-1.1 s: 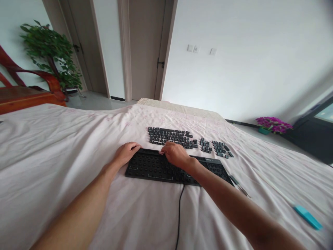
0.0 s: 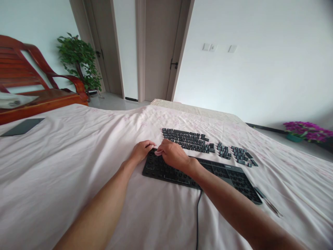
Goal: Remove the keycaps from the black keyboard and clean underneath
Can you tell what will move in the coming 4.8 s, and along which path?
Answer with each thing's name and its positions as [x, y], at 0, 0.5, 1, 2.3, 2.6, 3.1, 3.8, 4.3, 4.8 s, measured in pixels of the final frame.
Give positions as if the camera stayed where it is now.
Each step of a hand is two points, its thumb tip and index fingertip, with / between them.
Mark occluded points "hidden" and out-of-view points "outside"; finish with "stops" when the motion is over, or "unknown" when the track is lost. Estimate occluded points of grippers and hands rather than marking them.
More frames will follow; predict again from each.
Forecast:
pink cleaning cloth: [158, 152] [164, 163] [158, 166] [160, 173] [190, 180] [156, 176] [208, 184] [208, 183] [215, 188]
right hand: [160, 151]/[159, 153] [165, 161]/[164, 165] [160, 166]/[158, 169] [168, 173]/[160, 175] [196, 179]/[192, 184] [164, 176]/[156, 177] [220, 186]/[207, 188] [219, 184]/[208, 186] [224, 185]/[214, 188]

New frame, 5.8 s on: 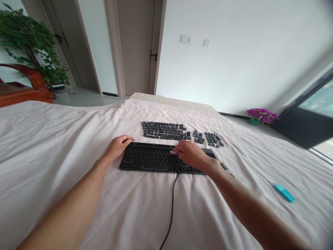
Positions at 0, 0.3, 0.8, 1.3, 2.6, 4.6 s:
pink cleaning cloth: [173, 152] [179, 154] [167, 153] [171, 153] [180, 159] [289, 193]
right hand: [177, 151]/[175, 154] [182, 153]/[180, 155] [165, 153]/[170, 157] [168, 150]/[170, 152] [180, 156]/[178, 156] [251, 165]/[246, 162]

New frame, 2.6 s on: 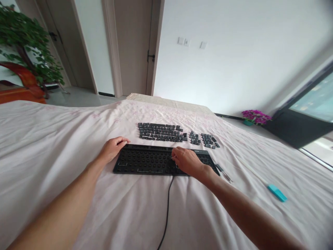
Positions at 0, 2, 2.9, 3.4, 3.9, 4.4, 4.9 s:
pink cleaning cloth: [175, 161] [279, 192] stops
left hand: [126, 143]/[129, 143] [127, 143]/[128, 143] [132, 138]/[131, 135] [136, 138]/[135, 134] [132, 136]/[135, 130] [135, 136]/[134, 130] [137, 138]/[136, 134]
right hand: [175, 158]/[174, 158] [245, 166]/[240, 163] [214, 156]/[209, 154] [216, 155]/[212, 153] [214, 155]/[209, 155] [217, 160]/[210, 153] [228, 158]/[220, 153]

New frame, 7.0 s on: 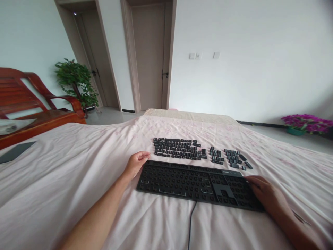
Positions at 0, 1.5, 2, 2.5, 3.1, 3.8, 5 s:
black keycap: [156, 153] [156, 153] [156, 153] [156, 153] [156, 153] [155, 152] [149, 152]
left hand: [150, 158]/[150, 154] [145, 158]/[149, 155] [145, 157]/[149, 155] [145, 156]/[149, 156] [144, 156]/[148, 156] [144, 155]/[148, 154] [146, 150]/[145, 151]
right hand: [250, 183]/[244, 179] [251, 183]/[242, 177] [250, 181]/[242, 176] [251, 176]/[241, 173] [163, 153]/[161, 155] [155, 151]/[155, 153] [149, 153]/[146, 150]

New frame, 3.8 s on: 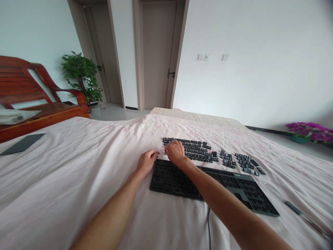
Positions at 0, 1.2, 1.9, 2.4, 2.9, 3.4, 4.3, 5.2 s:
black keycap: [166, 152] [162, 152] [163, 151] [164, 151] [161, 157] [157, 160] stops
left hand: [157, 154]/[160, 154] [161, 150]/[159, 151] [162, 149]/[162, 151] [163, 149]/[163, 151] [156, 155]/[156, 153] [156, 156]/[157, 155] stops
right hand: [167, 151]/[166, 153] [164, 153]/[161, 150] [165, 152]/[163, 151] [167, 150]/[164, 152] [164, 157]/[162, 157] [160, 160]/[158, 161] [159, 160]/[159, 164] unknown

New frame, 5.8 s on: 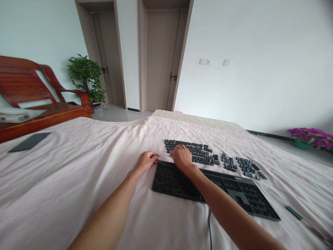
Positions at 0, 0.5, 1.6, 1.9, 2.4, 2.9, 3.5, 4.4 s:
black keycap: [170, 155] [168, 154] [168, 158] [171, 160] [169, 163] [168, 164] [169, 164] hidden
left hand: [158, 158]/[159, 157] [160, 155]/[161, 152] [167, 159]/[169, 156] [165, 157]/[166, 153] [162, 158]/[162, 161] [162, 159]/[162, 161] [162, 159]/[162, 162] [163, 160]/[162, 164]

